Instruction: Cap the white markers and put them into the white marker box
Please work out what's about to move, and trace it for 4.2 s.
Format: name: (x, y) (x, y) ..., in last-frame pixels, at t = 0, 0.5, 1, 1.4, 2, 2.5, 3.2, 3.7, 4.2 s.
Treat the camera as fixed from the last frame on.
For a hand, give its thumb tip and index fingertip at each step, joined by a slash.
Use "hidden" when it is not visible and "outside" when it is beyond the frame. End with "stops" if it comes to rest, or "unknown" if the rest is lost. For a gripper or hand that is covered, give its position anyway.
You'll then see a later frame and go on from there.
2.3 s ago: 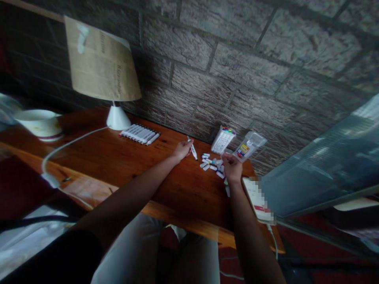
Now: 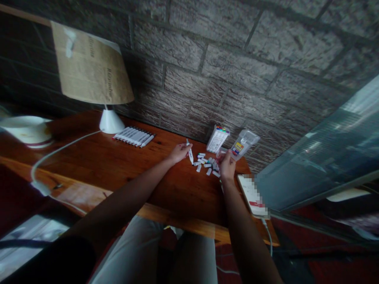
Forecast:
right hand: (230, 149)/(219, 159) (236, 153)/(225, 158) (225, 149)/(214, 160) (218, 150)/(212, 161) (241, 159)/(233, 159) (242, 158)/(232, 158) (238, 155)/(227, 157) (230, 152)/(219, 157) (226, 150)/(214, 159)

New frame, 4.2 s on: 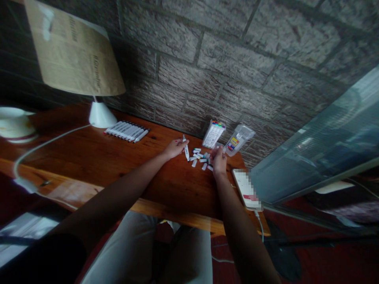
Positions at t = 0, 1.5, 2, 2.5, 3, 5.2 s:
white marker: (186, 149) (186, 149) (185, 149) (186, 148) (186, 150) (208, 151)
right hand: (221, 145)/(209, 154) (199, 161)/(199, 160) (198, 163)/(200, 161) (197, 162)/(200, 162) (199, 172)/(199, 168) (203, 148)/(200, 153)

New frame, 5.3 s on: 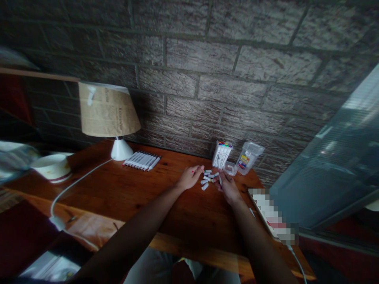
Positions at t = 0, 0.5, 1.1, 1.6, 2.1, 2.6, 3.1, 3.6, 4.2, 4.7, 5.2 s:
white marker: (221, 172) (225, 169) (229, 170) (248, 173) (250, 172) (242, 173) (242, 174) (237, 169) (244, 170) (244, 174) (229, 175)
left hand: (203, 167)/(205, 173) (205, 168)/(205, 175) (205, 168)/(204, 175) (209, 183)/(212, 181) (208, 181)/(210, 181) (202, 173)/(203, 175) (206, 174)/(205, 178) (207, 175)/(205, 180) stops

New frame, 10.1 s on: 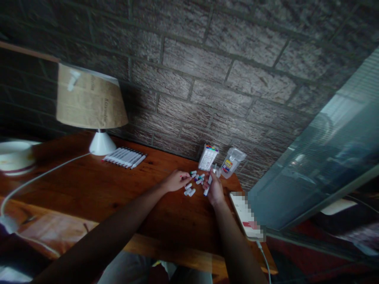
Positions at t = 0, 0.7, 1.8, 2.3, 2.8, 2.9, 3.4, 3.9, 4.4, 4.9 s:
white marker: (208, 183) (206, 184) (209, 182) (209, 181) (208, 179) (208, 179) (208, 182) (199, 177) (205, 173) (198, 178)
left hand: (192, 178)/(190, 184) (192, 179)/(190, 184) (182, 174)/(181, 171) stops
right hand: (210, 168)/(209, 175) (203, 171)/(203, 186) (203, 171)/(204, 184) unknown

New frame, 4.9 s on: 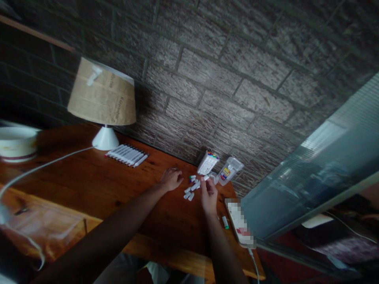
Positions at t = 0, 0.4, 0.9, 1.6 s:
white marker: (200, 182) (227, 150) (215, 152) hidden
right hand: (203, 178)/(201, 181) (229, 146)/(231, 150) (219, 150)/(219, 151) unknown

